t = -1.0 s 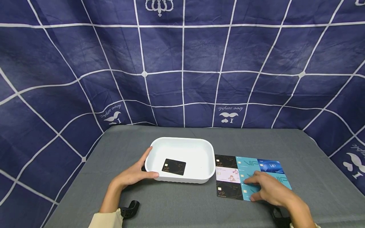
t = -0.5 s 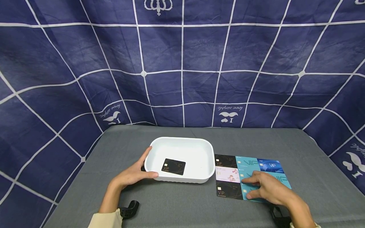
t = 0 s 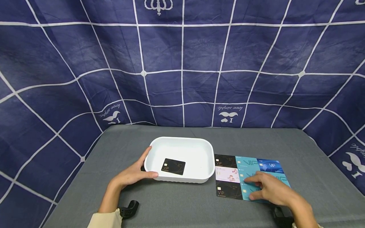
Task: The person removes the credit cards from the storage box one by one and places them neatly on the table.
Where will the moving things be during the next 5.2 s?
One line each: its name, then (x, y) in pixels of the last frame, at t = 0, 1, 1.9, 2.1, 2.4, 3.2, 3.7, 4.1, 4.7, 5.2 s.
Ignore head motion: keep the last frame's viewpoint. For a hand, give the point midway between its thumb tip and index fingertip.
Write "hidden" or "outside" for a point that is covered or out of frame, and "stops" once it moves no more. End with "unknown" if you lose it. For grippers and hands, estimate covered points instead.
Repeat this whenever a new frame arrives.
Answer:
right hand: (245, 193) (248, 190) (239, 200) (235, 200) (233, 199) (209, 186) (190, 184) (177, 167) (165, 163) (166, 167)

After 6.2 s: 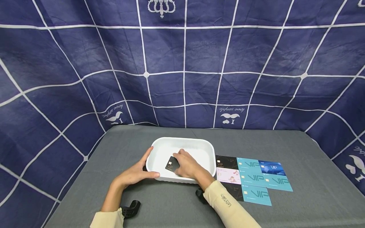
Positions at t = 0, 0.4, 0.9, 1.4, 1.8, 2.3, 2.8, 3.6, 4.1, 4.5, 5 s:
black VIP card: (175, 166) (175, 166) (175, 166) (174, 166) (175, 163) (174, 162) (173, 160) (184, 162) (205, 168) (220, 173) (251, 186)
right hand: (171, 166) (172, 167) (171, 166) (170, 166) (169, 166) (170, 164) (167, 162) (180, 164) (199, 170) (215, 176) (245, 189)

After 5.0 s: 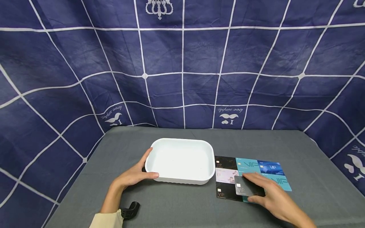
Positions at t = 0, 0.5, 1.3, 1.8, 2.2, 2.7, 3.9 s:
black VIP card: (249, 186) (270, 193) (284, 200) stops
right hand: (244, 189) (266, 197) (282, 206) (282, 204) (281, 202) (283, 202) (282, 199)

